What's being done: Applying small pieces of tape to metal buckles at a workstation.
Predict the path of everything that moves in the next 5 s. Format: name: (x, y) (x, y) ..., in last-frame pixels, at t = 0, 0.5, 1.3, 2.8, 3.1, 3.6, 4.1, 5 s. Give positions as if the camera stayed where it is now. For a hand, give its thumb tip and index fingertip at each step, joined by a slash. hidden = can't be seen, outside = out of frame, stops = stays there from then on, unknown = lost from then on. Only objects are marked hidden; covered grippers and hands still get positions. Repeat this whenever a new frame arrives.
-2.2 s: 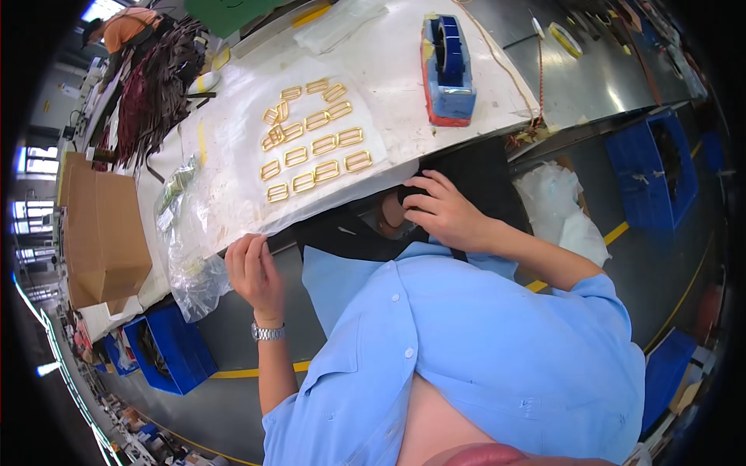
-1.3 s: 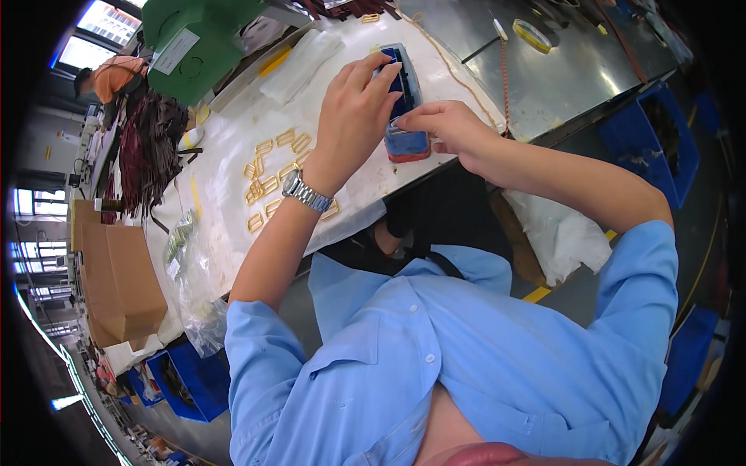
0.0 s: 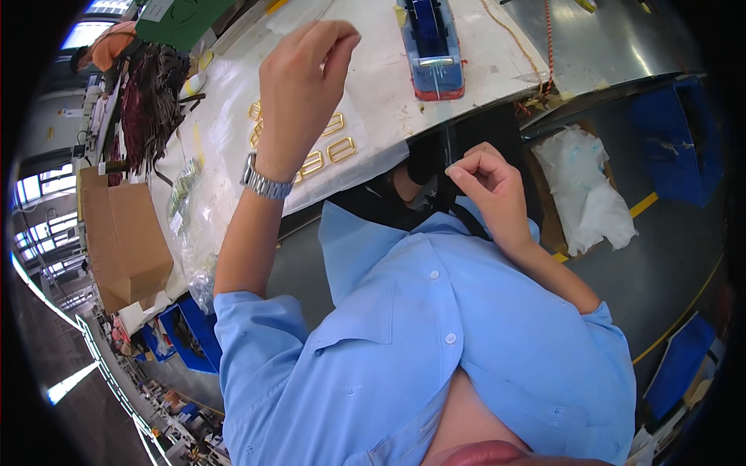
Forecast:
gold metal slider buckle: (340, 149) (376, 148) (439, 148) (434, 141) (438, 130) (439, 123) (434, 104) (437, 104)
strip of clear blue tape: (448, 140) (441, 123) (437, 120) (433, 114) (435, 104) hidden hidden hidden
left hand: (357, 43)/(352, 38) (339, 156)/(339, 151) (433, 143)/(439, 145) (427, 124)/(434, 136) (431, 122)/(435, 131) (432, 138)/(435, 132) (436, 100)/(434, 109) (428, 94)/(420, 113)
right hand: (452, 174)/(453, 176) (451, 167)/(444, 171) (450, 169)/(443, 171) (433, 163)/(428, 122) (433, 150)/(430, 122) (441, 133)/(431, 124) (437, 128)/(430, 107) (427, 115)/(422, 104)

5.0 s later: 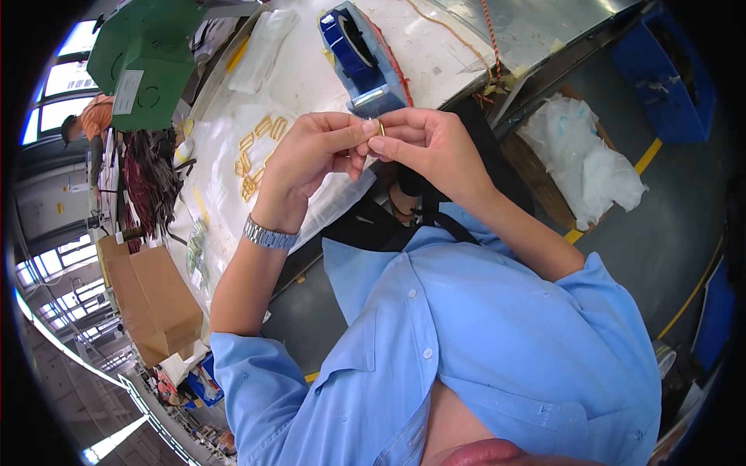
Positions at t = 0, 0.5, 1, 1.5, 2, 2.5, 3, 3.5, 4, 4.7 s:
gold metal slider buckle: (380, 128) (380, 119) (381, 116) (399, 177) (388, 188) (347, 143) stops
gold metal slider buckle: (295, 207) (295, 207) (295, 207) (295, 207) (295, 207) (295, 207) (295, 207) (295, 207) (295, 207) (284, 192)
strip of clear blue tape: hidden hidden hidden hidden hidden hidden hidden (389, 166) (406, 159) (401, 167)
left hand: (372, 121)/(370, 140) (369, 110)/(362, 134) (377, 140)/(375, 116) (388, 192)/(386, 162) (384, 198)/(377, 174) (348, 153)/(340, 134) (353, 69)/(354, 53) (352, 31)/(338, 17) (280, 131)/(275, 121) (286, 206)/(285, 203)
right hand: (373, 142)/(372, 130) (371, 133)/(370, 115) (377, 128)/(372, 116) (405, 157)/(393, 166) (386, 172)/(388, 183) (417, 74)/(411, 74) (373, 84)/(382, 83) (404, 210)/(407, 215) (419, 204)/(421, 208) (413, 203)/(407, 203)

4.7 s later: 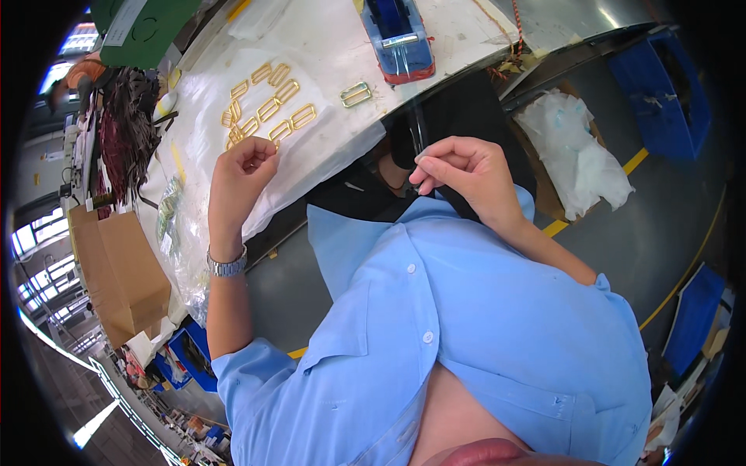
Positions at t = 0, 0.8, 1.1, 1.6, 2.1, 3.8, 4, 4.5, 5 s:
gold metal slider buckle: (275, 144) (415, 152) (418, 150) (418, 148) (419, 148) (419, 118) (414, 102) (410, 98) (403, 82)
strip of clear blue tape: (416, 123) (409, 115) (413, 114) (412, 111) (412, 112) (416, 103) hidden hidden hidden
left hand: (276, 160)/(274, 158) (407, 151)/(416, 146) (406, 141)/(416, 144) (405, 141)/(415, 144) (401, 141)/(413, 143) (416, 139)/(418, 130) (407, 113)/(411, 116) (401, 82)/(396, 103) (392, 83)/(391, 101)
right hand: (425, 162)/(417, 162) (430, 166)/(420, 164) (429, 170)/(415, 161) (429, 169)/(418, 164) (433, 176)/(426, 173) (417, 129)/(414, 129) (418, 123)/(411, 130) (411, 119)/(398, 82) (400, 102)/(397, 83)

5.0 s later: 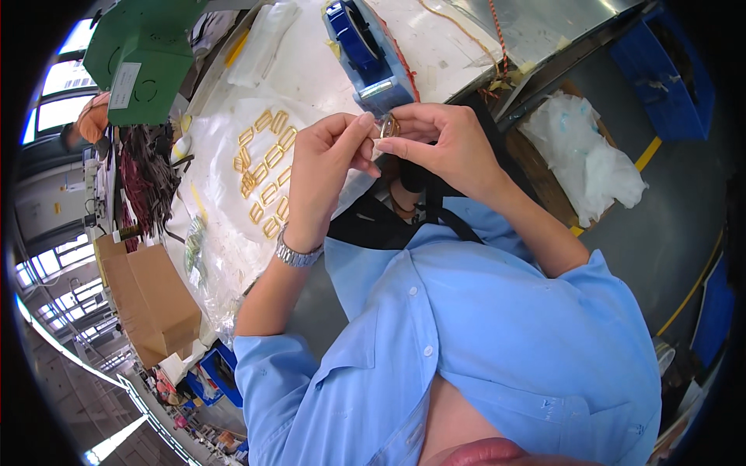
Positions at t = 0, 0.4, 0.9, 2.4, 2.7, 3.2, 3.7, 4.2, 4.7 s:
gold metal slider buckle: (387, 127) (389, 121) (387, 117) (350, 141) (351, 135) stops
left hand: (379, 126)/(381, 143) (394, 153)/(385, 138) (389, 141)/(384, 130) (350, 154)/(339, 132) (353, 146)/(342, 129) (353, 66)/(357, 49) (357, 38)/(339, 7) (259, 181)/(255, 179) (281, 214)/(275, 215)
right hand: (387, 146)/(385, 124) (379, 134)/(385, 134) (380, 121)/(379, 111) (413, 164)/(403, 116) (429, 89)/(424, 69) (375, 81)/(381, 82) (427, 200)/(432, 202) (435, 204)/(440, 204) (428, 200)/(426, 202)

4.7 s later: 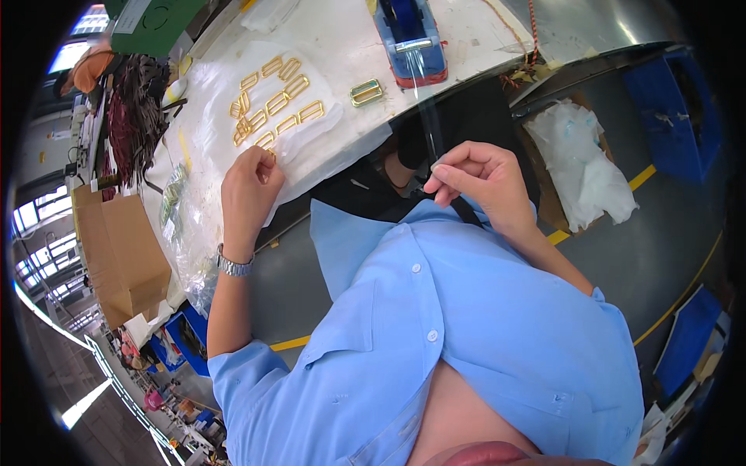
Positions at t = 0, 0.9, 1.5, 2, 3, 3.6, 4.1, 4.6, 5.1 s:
gold metal slider buckle: (270, 153) (428, 157) (430, 157) (429, 147) (426, 123) (419, 102) (411, 91) (416, 91) (415, 83)
strip of clear blue tape: (429, 126) (427, 116) (425, 118) (425, 109) hidden hidden hidden hidden hidden
left hand: (273, 168)/(267, 168) (423, 159)/(429, 158) (422, 150)/(428, 155) (419, 135)/(428, 146) (418, 142)/(422, 132) (415, 94)/(417, 108) (408, 72)/(403, 87) (414, 69)/(414, 84) (411, 107)/(417, 66)
right hand: (441, 169)/(437, 172) (442, 174)/(434, 168) (437, 183)/(439, 167) (430, 174)/(430, 118) (425, 132)/(421, 109) (423, 119)/(414, 94) (411, 107)/(407, 76) (415, 104)/(410, 73) (412, 96)/(405, 76)

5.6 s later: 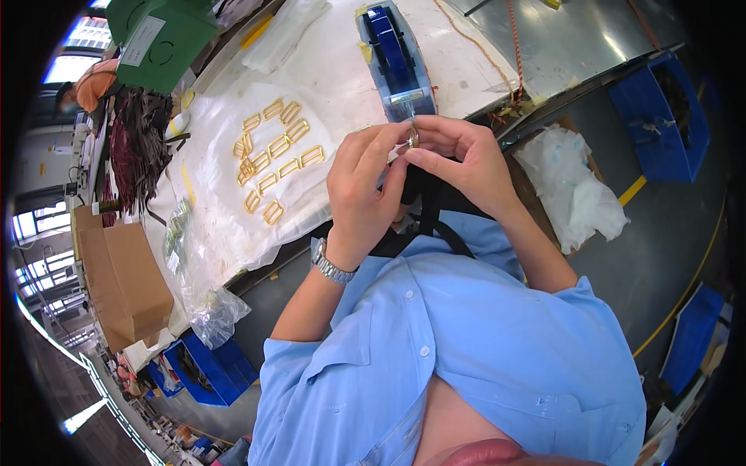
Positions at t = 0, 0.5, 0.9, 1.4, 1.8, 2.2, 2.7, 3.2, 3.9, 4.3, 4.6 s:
strip of clear blue tape: (411, 118) (409, 119) (404, 134) (408, 125) (403, 138) (405, 132) (407, 125) (408, 123) hidden hidden hidden
left hand: (398, 157)/(404, 125) (397, 154)/(407, 115) (373, 139)/(367, 115) (399, 127)/(396, 113) (392, 126)/(389, 114) (401, 125)/(398, 116) (392, 146)/(392, 131) (408, 158)/(404, 151) (408, 156)/(410, 151) (409, 135)/(410, 139) (409, 118)/(413, 134)
right hand: (414, 157)/(406, 121) (412, 155)/(406, 113) (411, 158)/(407, 117) (408, 165)/(406, 118) (409, 166)/(408, 117) (408, 163)/(410, 114) (409, 154)/(408, 114) (410, 155)/(408, 117) (409, 142)/(404, 139) (414, 129)/(403, 141) (416, 126)/(400, 128)

